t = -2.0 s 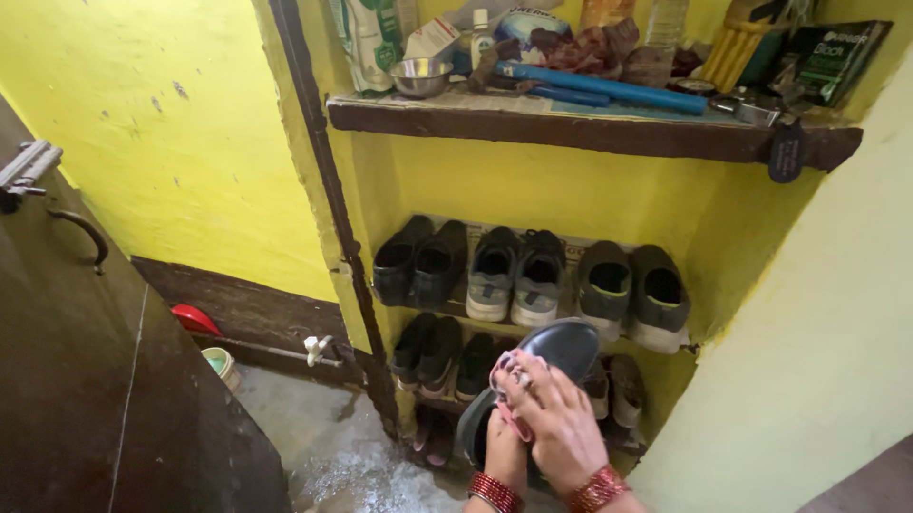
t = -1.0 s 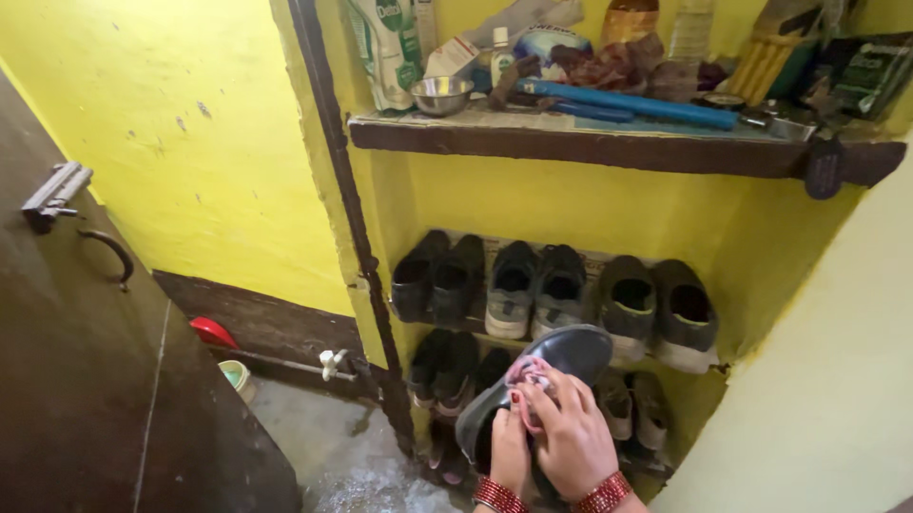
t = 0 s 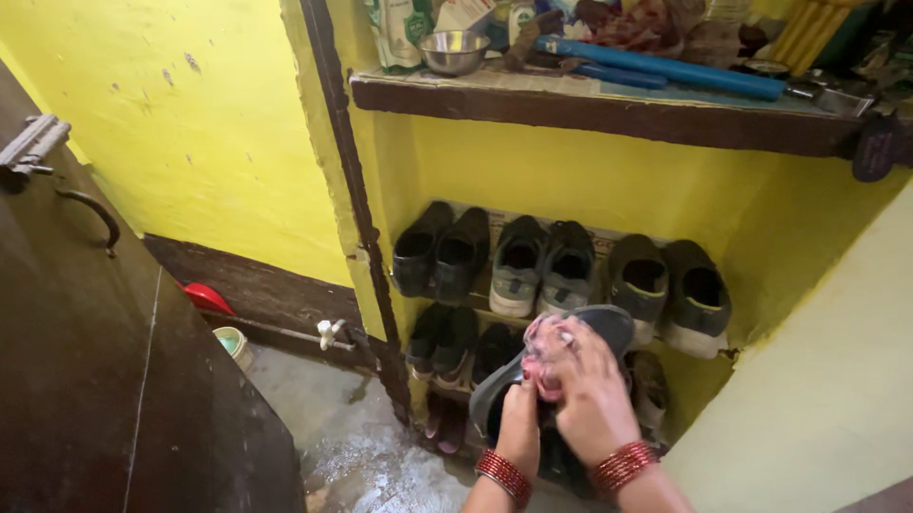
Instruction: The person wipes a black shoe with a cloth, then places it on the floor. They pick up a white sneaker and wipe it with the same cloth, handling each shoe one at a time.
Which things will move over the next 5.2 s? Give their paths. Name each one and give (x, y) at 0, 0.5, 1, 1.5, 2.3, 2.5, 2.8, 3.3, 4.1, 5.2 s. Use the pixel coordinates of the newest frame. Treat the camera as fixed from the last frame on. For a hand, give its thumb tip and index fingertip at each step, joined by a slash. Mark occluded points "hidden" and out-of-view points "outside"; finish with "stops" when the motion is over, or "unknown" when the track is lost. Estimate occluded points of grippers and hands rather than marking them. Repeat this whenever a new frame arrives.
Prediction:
black leather lace-up shoe: (531, 376) (519, 357) (528, 386) (528, 391) (507, 394) (508, 390) (535, 390) (566, 389) (614, 373) (518, 459)
pink patterned cloth: (546, 351) (627, 455) (570, 372) (635, 411) (529, 371) (541, 368) (581, 359) (701, 409) (630, 428) outside
left hand: (524, 370)/(546, 371) (499, 369)/(504, 365) (550, 405)/(550, 404) (537, 410)/(533, 425) (558, 412)/(567, 387) (559, 416)/(563, 413) (568, 415)/(564, 424) (562, 405)/(569, 397) (564, 392)/(584, 387) (483, 458)/(505, 450)
right hand: (574, 388)/(551, 327) (626, 459)/(615, 424) (588, 408)/(569, 356) (645, 433)/(636, 399) (557, 401)/(522, 367) (542, 393)/(532, 367) (598, 388)/(576, 359) (704, 429)/(709, 400) (646, 471)/(630, 428) outside/(604, 512)

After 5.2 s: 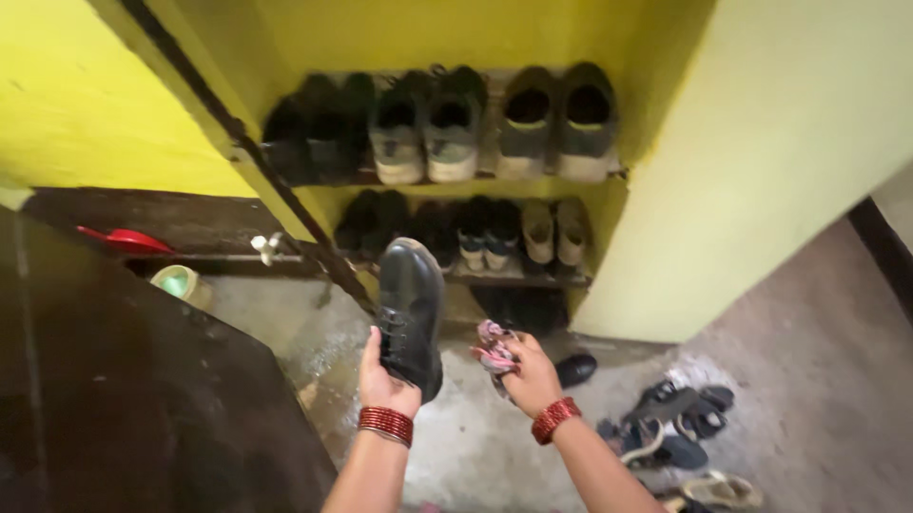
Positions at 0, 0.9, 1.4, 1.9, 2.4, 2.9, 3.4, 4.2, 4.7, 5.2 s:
black leather lace-up shoe: (409, 319) (406, 253) (376, 288) (401, 301) (395, 279) (382, 284) (376, 280) (367, 260) (375, 254) (412, 291)
pink patterned cloth: (495, 351) (327, 314) (488, 303) (408, 248) (497, 282) (405, 268) (403, 251) (459, 310) (464, 333) (557, 284)
left hand: (374, 328)/(396, 315) (357, 321)/(369, 305) (341, 313)/(359, 300) (367, 316)/(386, 300) (353, 297)/(381, 274) (355, 296)/(383, 279) (346, 293)/(376, 269) (337, 278)/(361, 255) (338, 267)/(371, 242) (424, 302)/(427, 293)
right hand: (511, 369)/(500, 341) (359, 343)/(321, 315) (501, 316)/(489, 294) (437, 277)/(403, 240) (507, 302)/(502, 267) (426, 307)/(397, 275) (424, 290)/(402, 242) (474, 343)/(456, 308) (467, 301)/(462, 308) (564, 277)/(555, 243)

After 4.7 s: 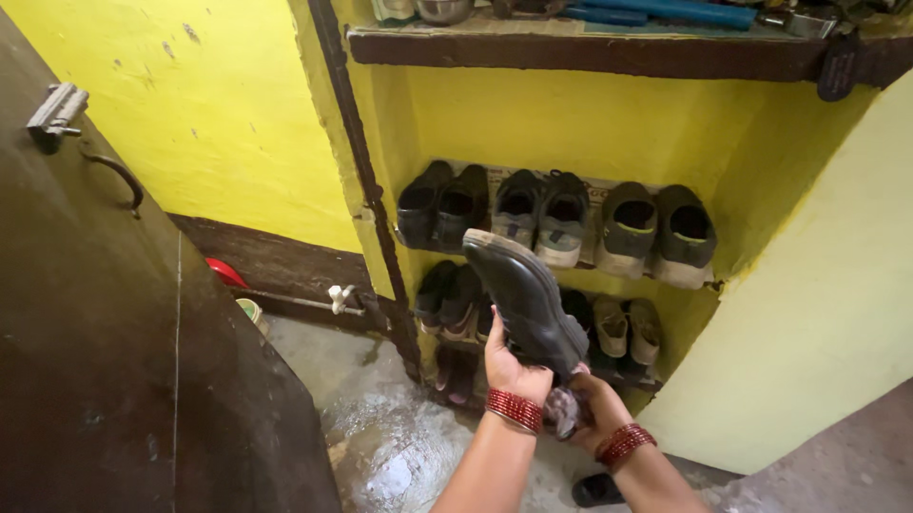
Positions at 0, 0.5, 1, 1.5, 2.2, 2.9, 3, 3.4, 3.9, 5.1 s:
black leather lace-up shoe: (528, 304) (540, 347) (541, 352) (541, 355) (563, 345) (550, 352) (554, 353) (548, 359) (540, 366) hidden
pink patterned cloth: (565, 408) (668, 377) (545, 326) (598, 379) (614, 352) (609, 376) (611, 350) (531, 343) (567, 378) (517, 348)
left hand: (494, 308)/(525, 293) (554, 359)/(551, 354) (591, 400)/(590, 376) (553, 417)/(549, 407) (588, 396)/(588, 377) (534, 347)/(541, 352) (536, 349)/(543, 354) (537, 358)/(543, 354) (518, 363)/(524, 369) (516, 366)/(520, 359)
right hand: (572, 376)/(566, 382) (678, 372)/(668, 339) (568, 363)/(547, 326) (597, 395)/(601, 373) (600, 361)/(612, 339) (601, 366)/(619, 350) (611, 342)/(616, 323) (539, 373)/(531, 335) (575, 410)/(562, 376) (521, 373)/(511, 346)

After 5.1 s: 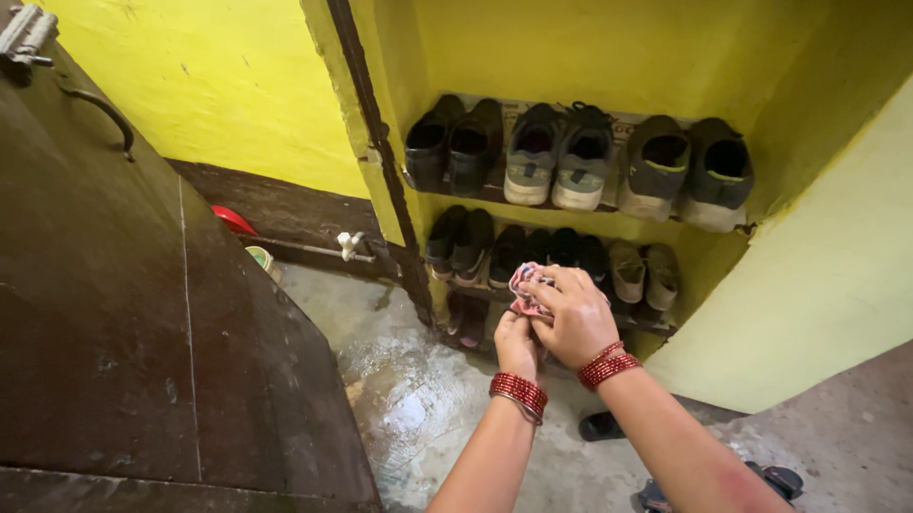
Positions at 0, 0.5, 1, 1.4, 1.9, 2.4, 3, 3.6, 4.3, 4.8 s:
black leather lace-up shoe: hidden (528, 295) (520, 287) (515, 277) (527, 278) (545, 270) (529, 289) (532, 307) (581, 324) (603, 292)
pink patterned cloth: (529, 289) (567, 296) (533, 250) (550, 287) (577, 278) (587, 300) (623, 293) (568, 296) (649, 323) (644, 324)
left hand: (526, 305)/(530, 297) (504, 292)/(510, 302) (530, 286)/(531, 279) (507, 283)/(512, 281) (499, 278)/(505, 275) (522, 274)/(528, 270) (531, 249)/(529, 267) (561, 244)/(553, 271) (607, 299)/(581, 308) (639, 349)/(605, 352)
right hand: (534, 315)/(523, 287) (575, 320)/(566, 291) (544, 286)/(534, 241) (553, 320)/(543, 285) (576, 309)/(577, 269) (585, 334)/(577, 294) (629, 315)/(620, 290) (581, 318)/(564, 296) (649, 296)/(633, 300) (629, 323)/(629, 311)

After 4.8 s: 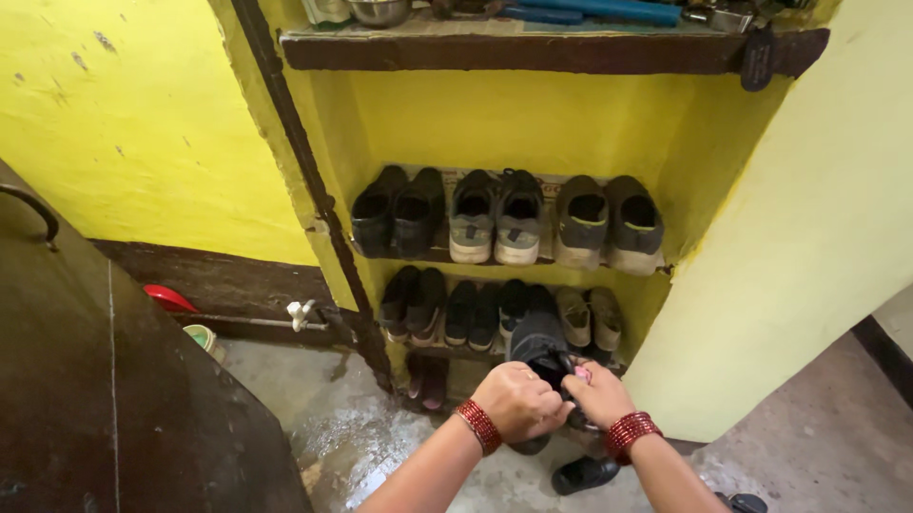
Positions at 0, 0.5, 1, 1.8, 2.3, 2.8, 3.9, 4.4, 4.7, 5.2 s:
black leather lace-up shoe: (538, 352) (548, 333) (528, 315) (537, 280) (489, 318) (494, 323) (476, 326) (461, 322) (458, 325) (483, 324)
pink patterned cloth: (582, 379) (571, 377) (558, 375) (476, 317) (586, 268) (503, 267) (495, 279) (483, 371) (510, 395) (532, 306)
left hand: (570, 406)/(540, 412) (547, 378)/(557, 369) (516, 337)/(535, 340) (510, 340)/(518, 326) (482, 339)/(489, 328) (481, 327)/(496, 316) (458, 333)/(479, 323) (445, 343)/(474, 335) (441, 344)/(455, 330) (473, 339)/(482, 326)
right hand: (568, 379)/(568, 367) (580, 367)/(584, 343) (546, 370)/(553, 337) (481, 337)/(466, 312) (581, 275)/(576, 253) (503, 299)/(495, 263) (493, 302)/(494, 264) (478, 397)/(478, 357) (501, 400)/(503, 368) (529, 326)/(533, 288)

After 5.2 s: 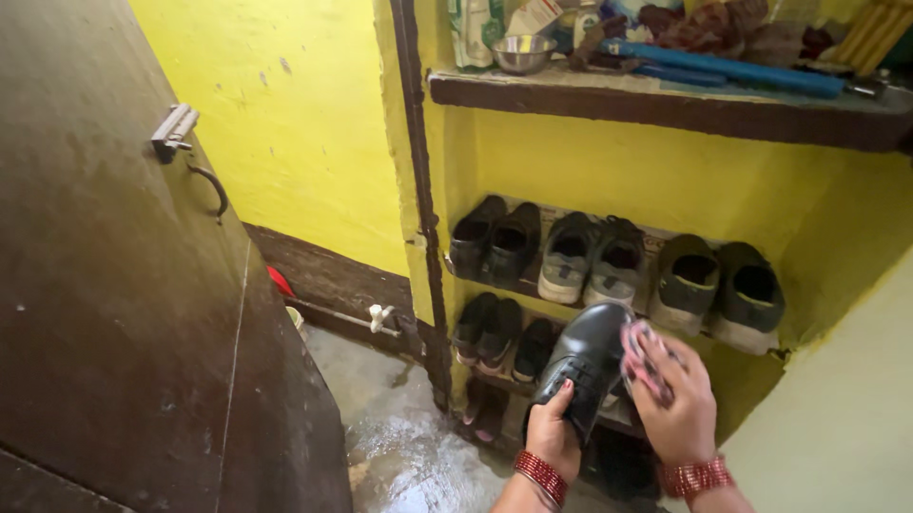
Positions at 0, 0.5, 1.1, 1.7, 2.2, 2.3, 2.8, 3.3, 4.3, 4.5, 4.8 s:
black leather lace-up shoe: (581, 368) (580, 396) (625, 379) (588, 385) (579, 381) (579, 381) (560, 373) (584, 374) (537, 345) (531, 342) (548, 335)
pink patterned cloth: (642, 359) (612, 369) (557, 390) (686, 355) (611, 341) (642, 339) (582, 358) (673, 323) (572, 439) (589, 438) (585, 355)
left hand: (569, 381)/(578, 369) (598, 414)/(603, 415) (625, 419)/(627, 400) (609, 410)/(610, 413) (606, 402)/(612, 405) (595, 399)/(600, 396) (576, 388)/(581, 379) (572, 392)/(578, 382) (509, 360)/(527, 349) (504, 355)/(519, 339) (527, 347)/(551, 331)
right hand: (635, 380)/(646, 340) (614, 402)/(607, 369) (576, 420)/(557, 374) (681, 374)/(685, 337) (620, 376)/(608, 341) (649, 372)/(639, 339) (598, 394)/(579, 356) (675, 355)/(667, 325) (577, 467)/(569, 437) (598, 461)/(587, 440) (592, 384)/(588, 345)

